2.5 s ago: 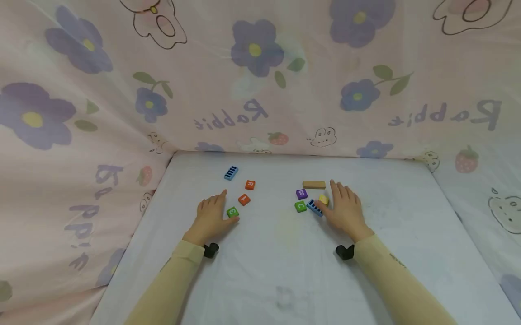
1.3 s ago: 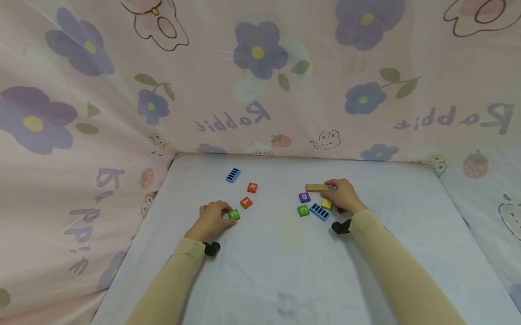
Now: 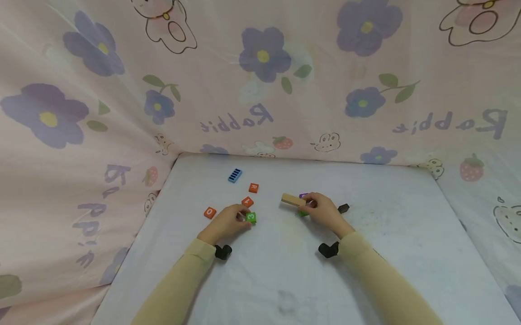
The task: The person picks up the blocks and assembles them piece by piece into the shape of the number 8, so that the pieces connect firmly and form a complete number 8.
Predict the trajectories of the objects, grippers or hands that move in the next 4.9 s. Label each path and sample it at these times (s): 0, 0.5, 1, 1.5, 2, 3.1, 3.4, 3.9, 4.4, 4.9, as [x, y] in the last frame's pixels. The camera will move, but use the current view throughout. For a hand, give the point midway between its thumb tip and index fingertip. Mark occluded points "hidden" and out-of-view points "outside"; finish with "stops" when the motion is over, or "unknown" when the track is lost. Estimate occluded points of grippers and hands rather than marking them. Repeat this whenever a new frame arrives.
long wooden block: [294, 200] [278, 222] [274, 222] [273, 221] [274, 210] [276, 206] stops
green tile marked 3: [251, 218] [254, 216] [256, 213] [257, 213] [261, 203] [263, 198] [261, 198] stops
orange tile marked 1: [247, 201] [247, 201] [247, 201] [247, 201] [247, 201] [247, 201] [247, 201] [247, 201] [247, 201] [246, 185]
left hand: [252, 222] [256, 220] [258, 216] [257, 214] [262, 204] [263, 199] [261, 199] [259, 199] [259, 198] [250, 191]
right hand: [303, 205] [287, 223] [281, 225] [281, 223] [282, 210] stops

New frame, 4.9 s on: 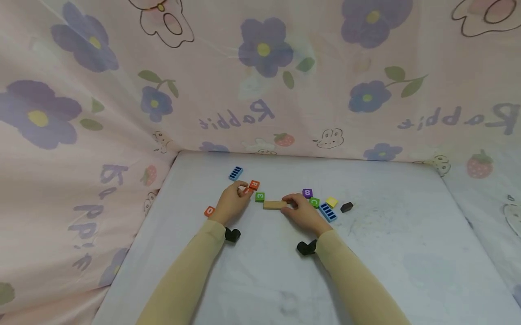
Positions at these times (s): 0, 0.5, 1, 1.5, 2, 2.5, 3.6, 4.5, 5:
orange tile marked 1: [247, 191] [248, 190] [250, 187] [249, 201] [261, 214] [263, 212] [261, 210] [255, 214] [255, 212]
left hand: [251, 190] [248, 194] [248, 195] [245, 203] [258, 214] stops

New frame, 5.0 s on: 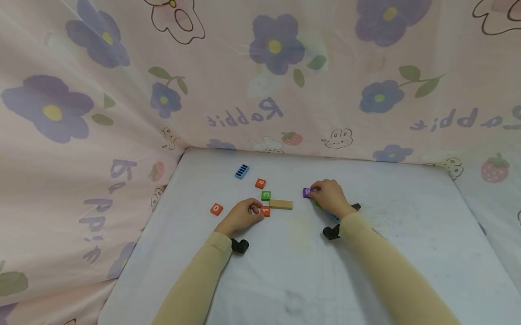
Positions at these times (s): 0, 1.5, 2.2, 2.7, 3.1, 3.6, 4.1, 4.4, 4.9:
purple tile marked B: [308, 192] [296, 198] stops
yellow tile: [339, 202] [339, 202] [339, 202] [339, 202] [339, 202] [338, 202] [338, 202] [340, 200] [328, 194]
right hand: [313, 192] [301, 199] [300, 200] [323, 195] [343, 199] [344, 203] [344, 205] [346, 202] [333, 198]

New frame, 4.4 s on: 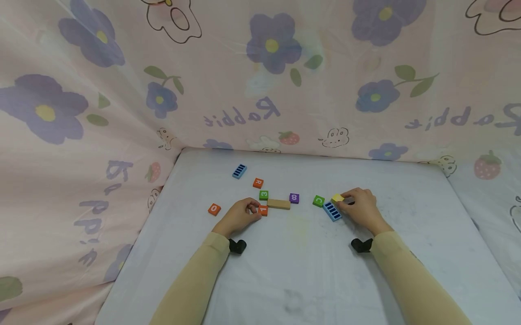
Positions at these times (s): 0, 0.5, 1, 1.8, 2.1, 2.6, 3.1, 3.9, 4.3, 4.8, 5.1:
yellow tile: [337, 199] [326, 193] [298, 209] [293, 213] stops
left hand: [263, 212] [262, 212] [263, 212] [263, 213] [262, 212] [263, 212] [262, 212] [260, 213] [259, 213] [257, 197] [260, 185]
right hand: [343, 201] [331, 197] [303, 212] [297, 216] stops

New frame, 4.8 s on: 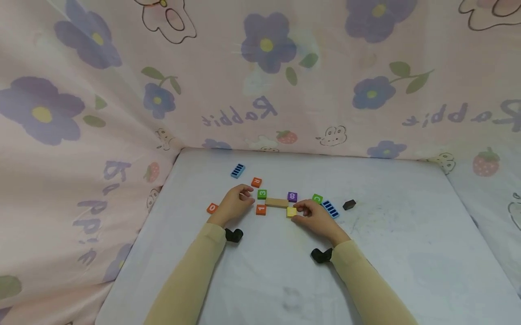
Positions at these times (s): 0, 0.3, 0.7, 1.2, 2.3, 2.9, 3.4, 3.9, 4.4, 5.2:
left hand: [255, 196] [258, 184] [258, 182] [260, 183] stops
right hand: [296, 214] [296, 214] [296, 214] [296, 213] [296, 213] [296, 213] [296, 214] [308, 204] [319, 198] [322, 201]

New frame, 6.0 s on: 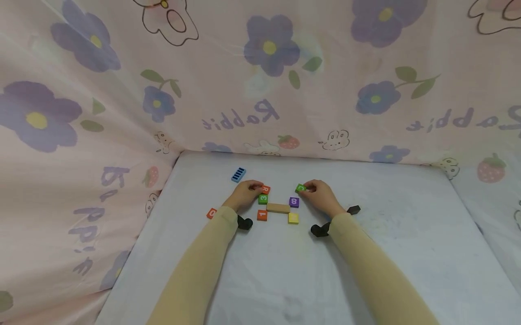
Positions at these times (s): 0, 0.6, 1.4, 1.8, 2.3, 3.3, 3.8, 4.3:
left hand: [265, 188] [265, 188] [265, 188] [265, 188] [266, 188] [261, 192] [262, 197] [263, 199]

